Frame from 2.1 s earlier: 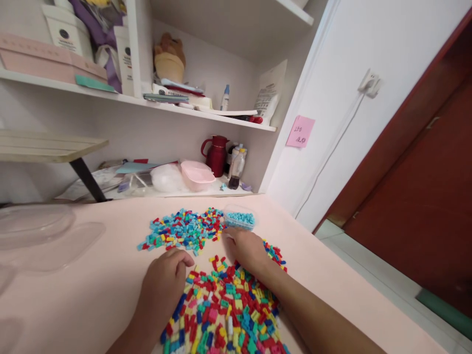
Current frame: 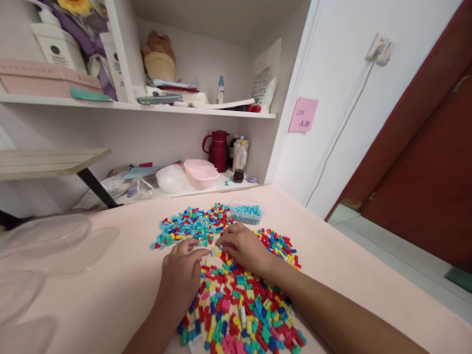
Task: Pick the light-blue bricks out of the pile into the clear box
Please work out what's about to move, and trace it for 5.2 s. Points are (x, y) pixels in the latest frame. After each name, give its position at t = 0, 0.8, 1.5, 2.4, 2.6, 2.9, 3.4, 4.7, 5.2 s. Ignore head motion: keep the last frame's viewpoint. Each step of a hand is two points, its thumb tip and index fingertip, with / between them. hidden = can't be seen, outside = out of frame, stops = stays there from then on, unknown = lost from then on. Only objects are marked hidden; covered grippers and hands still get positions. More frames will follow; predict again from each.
light-blue brick: hidden hidden hidden (212, 255) (214, 256) (215, 253) (245, 209) hidden hidden
left hand: (194, 259)/(209, 253) (193, 263)/(213, 253) (194, 258)/(208, 253) (183, 258)/(198, 257) (183, 256)/(198, 257) (185, 257)/(197, 256) (184, 257)/(196, 253) (190, 256)/(203, 247) (191, 255)/(203, 249)
right hand: (225, 247)/(216, 246) (226, 245)/(221, 244) (257, 202)/(249, 199) (218, 258)/(208, 254) (220, 258)/(211, 255) (218, 257)/(214, 254) (247, 211)/(244, 208) (212, 264)/(204, 250) (218, 260)/(213, 252)

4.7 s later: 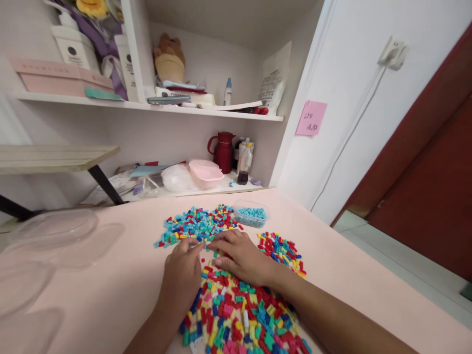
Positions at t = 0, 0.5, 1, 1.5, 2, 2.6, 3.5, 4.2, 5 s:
light-blue brick: hidden (213, 253) (213, 253) (218, 253) (222, 249) (233, 229) hidden hidden hidden
left hand: (194, 255)/(206, 247) (196, 254)/(207, 249) (193, 256)/(205, 252) (196, 265)/(215, 254) (199, 262)/(213, 250) (198, 259)/(212, 251) (197, 257)/(211, 253) (171, 249)/(181, 245) (189, 252)/(203, 243)
right hand: (216, 264)/(208, 250) (222, 261)/(217, 253) (225, 248)/(219, 251) (225, 250)/(220, 253) (228, 247)/(216, 245) (237, 233)/(232, 229) (224, 251)/(213, 252) (252, 213)/(247, 211) (225, 246)/(216, 233)

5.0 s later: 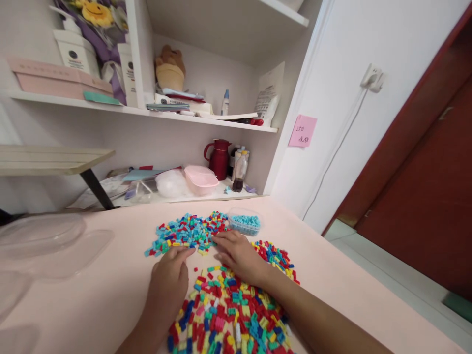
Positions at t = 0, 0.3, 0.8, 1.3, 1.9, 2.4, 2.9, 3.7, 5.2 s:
left hand: (182, 261)/(196, 251) (183, 265)/(198, 253) (186, 266)/(202, 252) (183, 267)/(199, 264) (185, 270)/(203, 251) (185, 266)/(202, 261) (186, 266)/(202, 263) (186, 266)/(202, 263) (184, 260)/(194, 259)
right hand: (218, 255)/(210, 241) (224, 247)/(213, 241) (221, 252)/(211, 250) (222, 251)/(209, 249) (229, 253)/(219, 257) (227, 253)/(213, 256) (224, 253)/(212, 249) (219, 259)/(217, 259) (273, 239)/(269, 233)

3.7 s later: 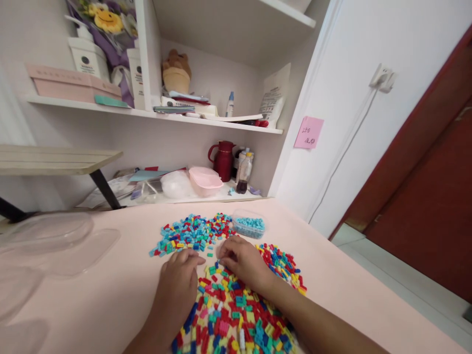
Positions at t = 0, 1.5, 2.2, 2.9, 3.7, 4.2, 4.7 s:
left hand: (191, 267)/(206, 264) (188, 261)/(198, 261) (180, 261)/(193, 260) (185, 264)/(202, 253) (186, 270)/(206, 258) (186, 271)/(206, 265) (186, 271)/(205, 265)
right hand: (224, 261)/(221, 261) (279, 243)/(275, 236) (230, 242)/(220, 244) (219, 246)/(210, 244) (218, 247)/(209, 247) (215, 253)/(202, 258) (215, 256)/(201, 264)

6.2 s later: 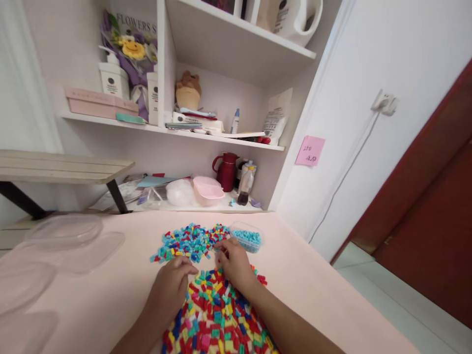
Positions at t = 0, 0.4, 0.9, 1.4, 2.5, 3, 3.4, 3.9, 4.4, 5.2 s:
right hand: (224, 254)/(215, 249) (215, 260)/(209, 259) (217, 260)/(211, 260) (259, 226)/(256, 222) (231, 254)/(225, 252) (231, 255)/(226, 252) (229, 257)/(226, 258) (220, 259)/(215, 257) (216, 261)/(211, 258) (220, 253)/(215, 258)

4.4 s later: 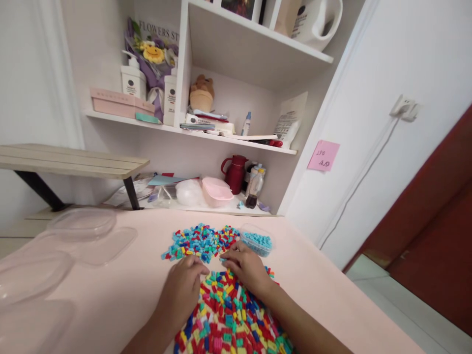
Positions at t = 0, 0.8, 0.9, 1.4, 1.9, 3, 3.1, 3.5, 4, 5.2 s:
light-blue brick: (222, 261) (225, 255) (224, 257) (224, 264) (224, 265) (222, 266) (222, 267) (223, 269) (236, 249) hidden
left hand: (196, 273)/(211, 276) (197, 272)/(211, 273) (197, 272)/(211, 274) (196, 274)/(211, 274) (196, 274)/(210, 275) (196, 274)/(210, 276) (195, 274)/(210, 276) (195, 276)/(210, 277) (196, 273)/(210, 276) (192, 266)/(203, 267)
right hand: (226, 263)/(220, 259) (230, 254)/(225, 259) (229, 256)/(225, 258) (229, 264)/(223, 259) (229, 264)/(222, 264) (225, 263)/(221, 264) (225, 266)/(221, 264) (227, 270)/(222, 270) (238, 249)/(236, 251) (227, 268)/(222, 271)

